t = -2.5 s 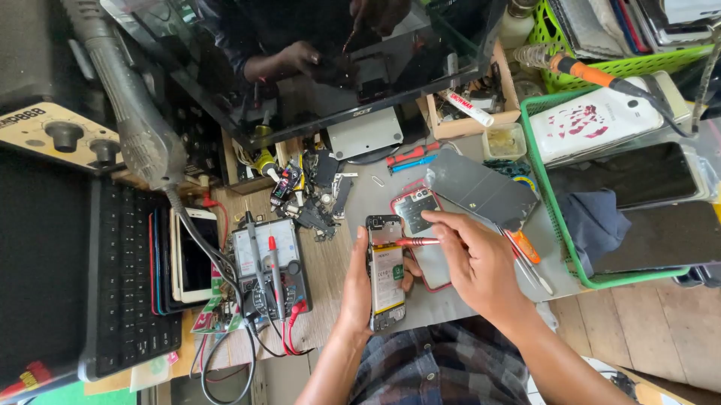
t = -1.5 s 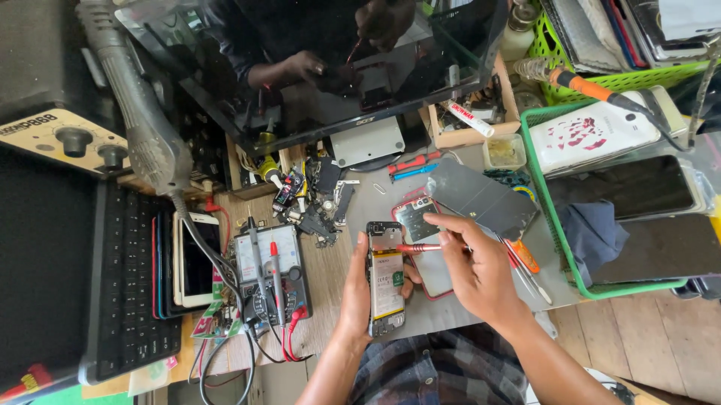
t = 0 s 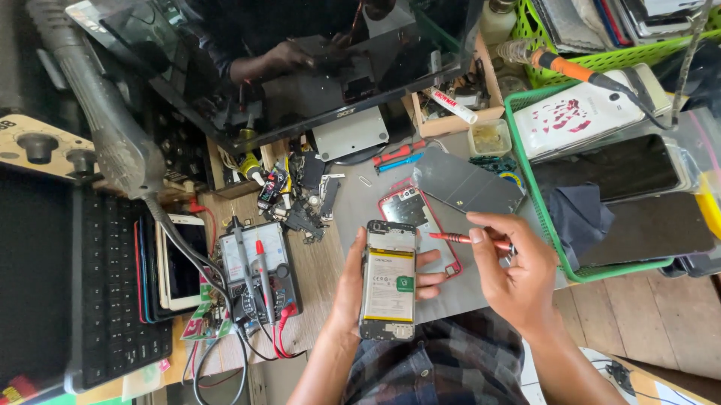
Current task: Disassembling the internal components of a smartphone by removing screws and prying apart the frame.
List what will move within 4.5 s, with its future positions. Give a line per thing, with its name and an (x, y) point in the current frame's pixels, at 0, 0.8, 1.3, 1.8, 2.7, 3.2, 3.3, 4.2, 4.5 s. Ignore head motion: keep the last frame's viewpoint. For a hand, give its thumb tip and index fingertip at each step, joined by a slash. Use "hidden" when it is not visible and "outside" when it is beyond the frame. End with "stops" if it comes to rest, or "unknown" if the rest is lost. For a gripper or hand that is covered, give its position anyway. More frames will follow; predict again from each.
opened smartphone with exposed battery: (390, 281) (371, 281) (373, 277) (379, 268) (402, 274) (403, 265) stops
red precision screwdriver: (467, 240) (455, 234) (453, 240) (454, 247) (431, 199) (450, 219) (471, 200) (411, 174) (407, 177)
red phone back cover: (420, 233) (420, 233) (420, 233) (425, 236) (382, 222) (379, 215) (379, 215) (386, 220) (386, 222)
left hand: (361, 229)/(423, 232) (363, 248)/(339, 229) (403, 279)/(343, 227) (385, 296)/(368, 234) (399, 300)/(420, 257) (416, 294)/(414, 262) (411, 275)/(398, 245) (379, 242)/(362, 200) (379, 244)/(362, 201)
right hand: (478, 232)/(471, 219) (454, 242)/(454, 229) (453, 240)/(451, 236) (435, 291)/(446, 239) (425, 217)/(413, 190) (453, 216)/(456, 186) (467, 204)/(464, 174) (411, 183)/(412, 179) (409, 185)/(409, 181)

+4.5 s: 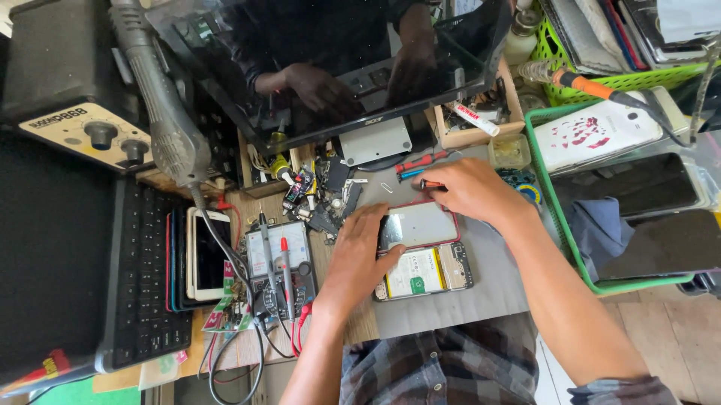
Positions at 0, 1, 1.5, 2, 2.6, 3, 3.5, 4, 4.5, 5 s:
opened smartphone with exposed battery: (424, 271) (427, 271) (426, 264) (426, 262) (427, 263) (428, 261) (424, 260) stops
red precision screwdriver: (430, 185) (486, 206) (471, 226) (468, 226) (464, 226) (457, 221) (455, 214) (454, 216) (457, 218) (460, 212)
red phone back cover: (410, 226) (408, 209) stops
left hand: (402, 247)/(388, 204) (444, 293)/(422, 245) (442, 286)/(427, 248) (440, 283)/(427, 248) (439, 284)/(426, 248) (435, 283)/(423, 249) (434, 281)/(421, 250) (434, 279)/(419, 246) (436, 277)/(421, 245) (440, 278)/(420, 245)
right hand: (432, 192)/(432, 189) (491, 206)/(517, 164) (474, 222)/(485, 201) (469, 223)/(480, 200) (460, 224)/(468, 209) (455, 225)/(464, 212) (455, 223)/(471, 194) (459, 220)/(455, 195) (446, 225)/(455, 203) (458, 221)/(464, 195)

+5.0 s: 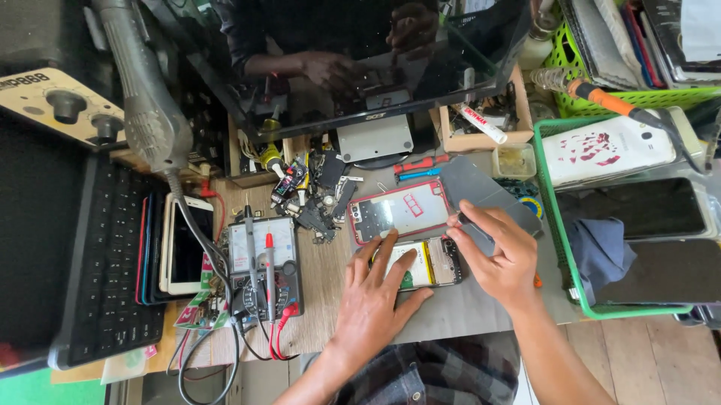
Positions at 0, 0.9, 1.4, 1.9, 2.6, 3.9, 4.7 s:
red precision screwdriver: (457, 223) (456, 225) (454, 227) (459, 221) (474, 222) (478, 221) (456, 229)
left hand: (430, 289)/(412, 253) (428, 285)/(401, 248) (430, 285)/(395, 238) (433, 290)/(398, 239) (438, 242)/(434, 237) (429, 284)/(431, 271) (428, 284)/(431, 270)
right hand: (454, 232)/(464, 205) (466, 231)/(469, 207) (451, 237)/(465, 212) (455, 230)/(470, 200) (477, 228)/(507, 196) (478, 223)/(491, 199) (457, 232)/(466, 221)

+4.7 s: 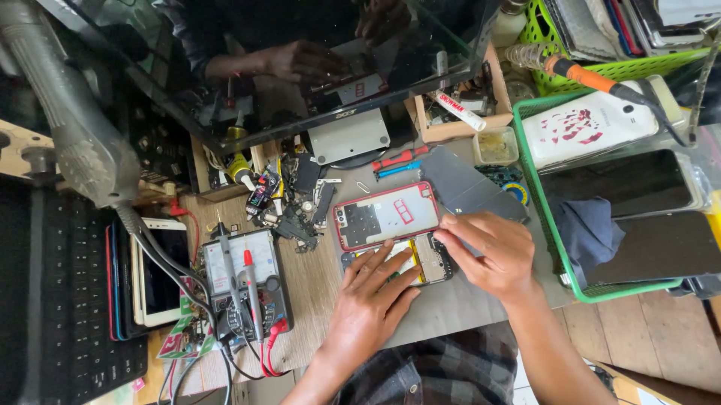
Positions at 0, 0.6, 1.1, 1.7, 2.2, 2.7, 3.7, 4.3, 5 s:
opened smartphone with exposed battery: (401, 263) (401, 262) (402, 263) (400, 264) (400, 264) (402, 263) (413, 265) stops
red precision screwdriver: (439, 228) (442, 227) (446, 225) (454, 224) (458, 221) (460, 220) (473, 220) stops
left hand: (416, 288)/(418, 273) (418, 288)/(418, 273) (418, 287)/(418, 273) (416, 287)/(417, 274) (416, 288)/(417, 273) (418, 288)/(418, 274) (423, 269)/(419, 247) (420, 236)/(419, 238) (398, 218)/(398, 213)
right hand: (442, 230)/(449, 220) (448, 235)/(446, 213) (453, 232)/(445, 213) (449, 226)/(459, 208) (456, 222)/(471, 196) (466, 223)/(470, 196) (463, 223)/(480, 195) (481, 212)/(500, 188) (472, 217)/(487, 191)

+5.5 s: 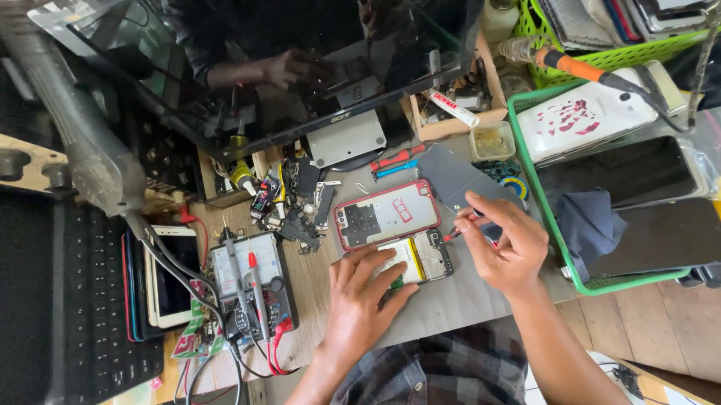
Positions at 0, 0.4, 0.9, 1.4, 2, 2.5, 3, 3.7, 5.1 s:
red precision screwdriver: (462, 227) (460, 226) (439, 239) (439, 239) (449, 230) (447, 234) (451, 229) (449, 229) (462, 224)
left hand: (415, 284)/(404, 268) (415, 285)/(404, 267) (414, 285)/(403, 267) (415, 284)/(403, 266) (415, 285)/(402, 266) (414, 284)/(402, 266) (414, 285)/(401, 267) (414, 285)/(402, 267) (386, 246)/(388, 234)
right hand: (465, 217)/(471, 199) (458, 220)/(466, 202) (435, 244)/(440, 228) (436, 241)/(445, 227) (455, 232)/(453, 204) (449, 236)/(448, 217) (445, 232)/(460, 206) (445, 233)/(450, 211) (462, 222)/(479, 199)

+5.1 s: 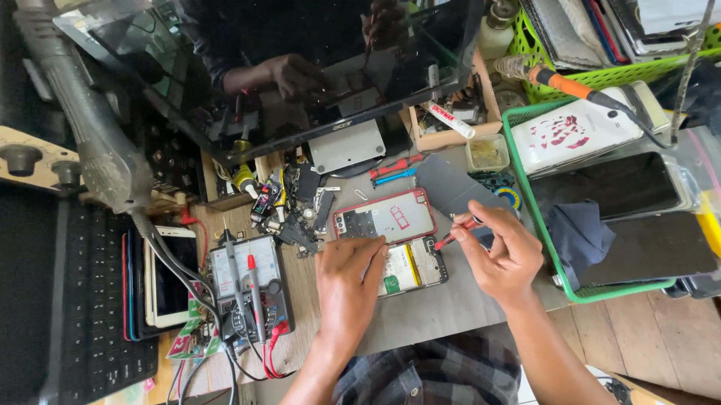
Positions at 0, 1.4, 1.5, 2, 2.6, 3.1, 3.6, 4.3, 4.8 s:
red precision screwdriver: (457, 231) (435, 243) (434, 246) (437, 244) (443, 240) (440, 242) (441, 243) (450, 239) (451, 242)
left hand: (383, 251)/(385, 239) (400, 278)/(398, 268) (400, 278)/(398, 268) (400, 278)/(398, 268) (400, 279)/(398, 269) (401, 279)/(397, 269) (400, 280)/(397, 268) (404, 276)/(397, 265) (425, 263)/(422, 260)
right hand: (458, 229)/(474, 207) (442, 245)/(441, 224) (442, 247)/(436, 231) (425, 256)/(435, 237) (441, 245)/(453, 215) (443, 247)/(444, 223) (441, 247)/(444, 227) (449, 236)/(464, 215) (456, 236)/(472, 213)

